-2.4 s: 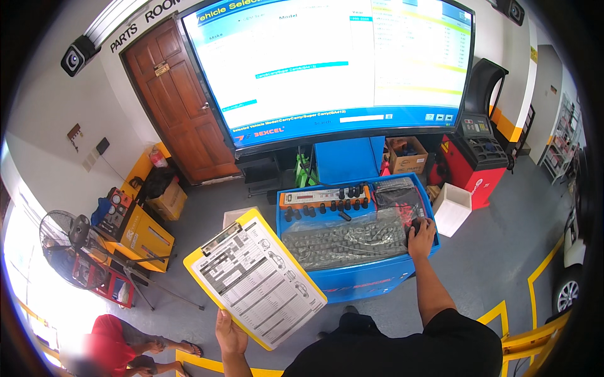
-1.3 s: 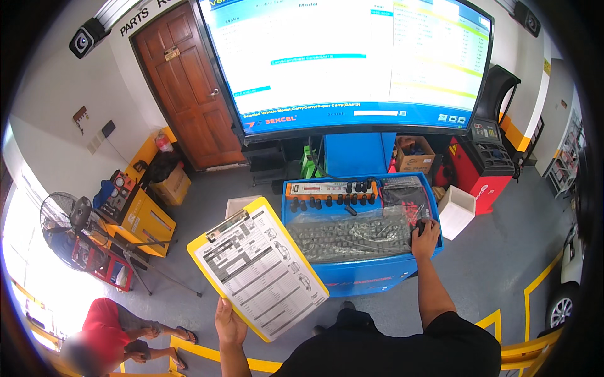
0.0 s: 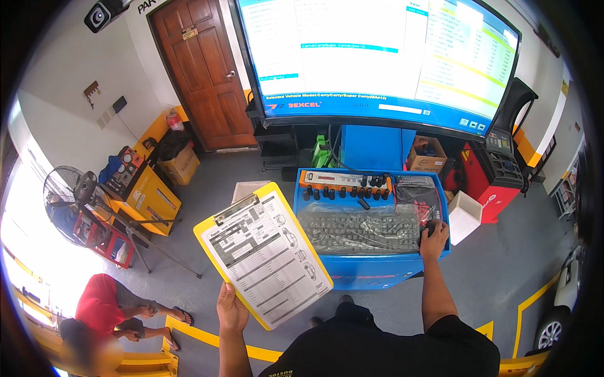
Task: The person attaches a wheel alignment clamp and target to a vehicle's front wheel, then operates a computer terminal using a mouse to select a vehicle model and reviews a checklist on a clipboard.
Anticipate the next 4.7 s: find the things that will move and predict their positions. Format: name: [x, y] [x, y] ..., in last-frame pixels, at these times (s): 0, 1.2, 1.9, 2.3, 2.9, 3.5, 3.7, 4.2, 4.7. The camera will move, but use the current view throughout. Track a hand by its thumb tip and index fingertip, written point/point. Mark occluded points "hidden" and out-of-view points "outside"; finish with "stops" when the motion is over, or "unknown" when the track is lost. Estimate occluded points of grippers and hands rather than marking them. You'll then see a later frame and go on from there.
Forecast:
yellow clipboard with inspection form: [264, 256] [266, 257] [266, 256] [266, 256] [265, 256] [266, 256] [266, 258] [299, 263] [506, 264]
black computer mouse: [430, 228] [432, 228] [432, 227] [432, 227] [433, 227] [432, 226] [431, 226] [440, 256] [440, 256]
left hand: [228, 283]/[239, 271] [228, 283]/[238, 271] [229, 282]/[239, 269] [230, 282]/[239, 269] [230, 283]/[240, 270] [230, 283]/[240, 269] [228, 283]/[240, 270] [248, 283]/[269, 267] [488, 267]/[490, 260]
right hand: [428, 230]/[436, 222] [429, 229]/[435, 224] [429, 229]/[435, 222] [429, 229]/[436, 222] [429, 229]/[436, 222] [429, 228]/[435, 221] [428, 229]/[435, 220] [443, 246]/[448, 240] [527, 290]/[513, 290]

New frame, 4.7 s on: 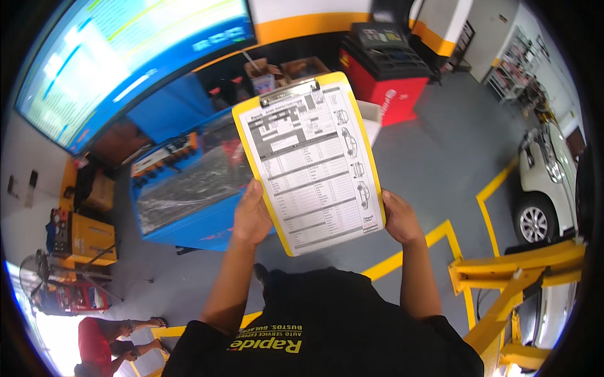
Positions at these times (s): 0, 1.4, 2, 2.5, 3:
yellow clipboard with inspection form: [310, 167] [313, 142] [322, 116] [338, 73] [332, 79]
left hand: [254, 182]/[273, 170] [269, 153]/[285, 147] [256, 161]/[265, 163] [267, 161]/[273, 169] [319, 130]/[319, 144]
right hand: [384, 190]/[366, 192] [366, 169]/[353, 167] [348, 126]/[342, 124] [341, 84]/[342, 82] [340, 90]/[337, 94]

